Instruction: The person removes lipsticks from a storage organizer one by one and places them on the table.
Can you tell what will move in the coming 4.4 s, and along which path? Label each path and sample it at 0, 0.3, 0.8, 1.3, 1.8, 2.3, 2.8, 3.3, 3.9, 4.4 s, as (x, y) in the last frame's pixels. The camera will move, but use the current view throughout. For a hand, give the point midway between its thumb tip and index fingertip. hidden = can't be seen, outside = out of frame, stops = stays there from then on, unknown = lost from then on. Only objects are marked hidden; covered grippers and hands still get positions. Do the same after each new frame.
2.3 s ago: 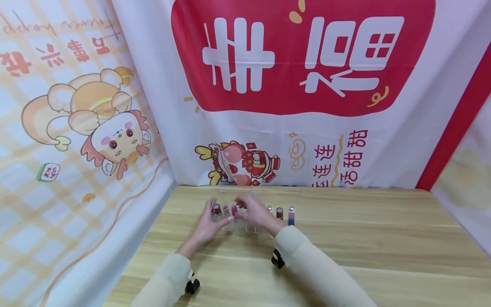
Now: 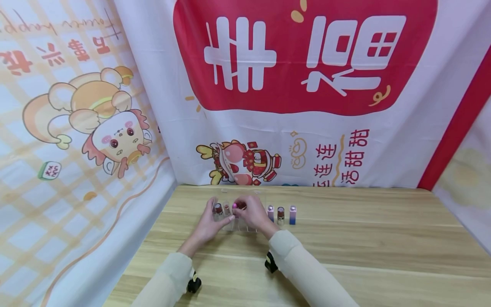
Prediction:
magenta lipstick: (236, 209) (234, 208) (235, 208) (236, 207) (240, 206) (243, 206) (247, 206) (251, 208) (254, 208) (257, 210)
right hand: (228, 209) (228, 207) (228, 205) (230, 202) (233, 200) (236, 200) (240, 201) (243, 204) (246, 204) (250, 205)

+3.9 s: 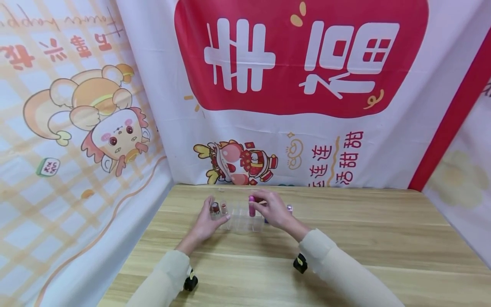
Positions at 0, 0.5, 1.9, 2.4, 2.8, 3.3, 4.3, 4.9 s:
magenta lipstick: (252, 206) (255, 208) (267, 208) (275, 206) (281, 206) (289, 205) (297, 204) (299, 205)
right hand: (245, 202) (248, 203) (260, 203) (268, 201) (274, 202) (282, 201) (290, 200) (292, 202)

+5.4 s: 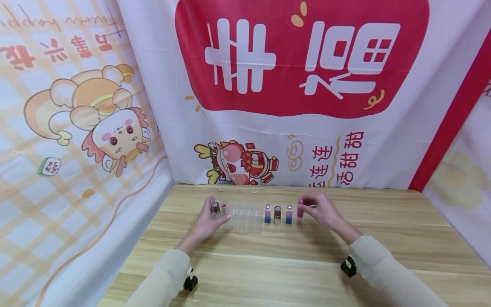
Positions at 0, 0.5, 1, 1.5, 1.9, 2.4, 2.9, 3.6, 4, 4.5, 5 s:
right hand: (294, 205) (296, 209) (295, 210) (295, 211) (295, 211) (299, 208) (304, 205) (301, 207) (298, 211) (291, 216) (282, 217)

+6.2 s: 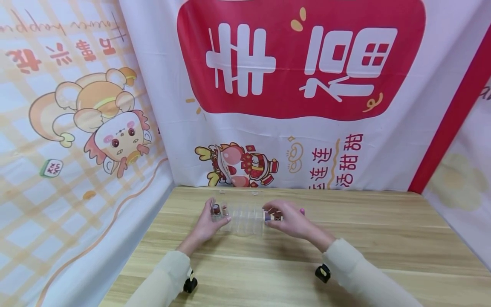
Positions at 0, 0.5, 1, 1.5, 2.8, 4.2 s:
right hand: (259, 216) (251, 213) (241, 208) (237, 205) (228, 203) (222, 204)

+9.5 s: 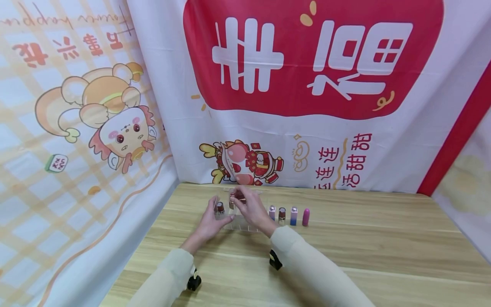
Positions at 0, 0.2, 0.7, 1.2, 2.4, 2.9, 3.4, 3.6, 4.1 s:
slim gold and clear lipstick: (232, 201) (232, 202) (235, 203) (238, 204) (244, 205) (249, 206) (251, 209) (253, 210) (258, 213)
right hand: (227, 195) (227, 196) (230, 196) (232, 197) (239, 198) (244, 199) (246, 203) (247, 205) (252, 207)

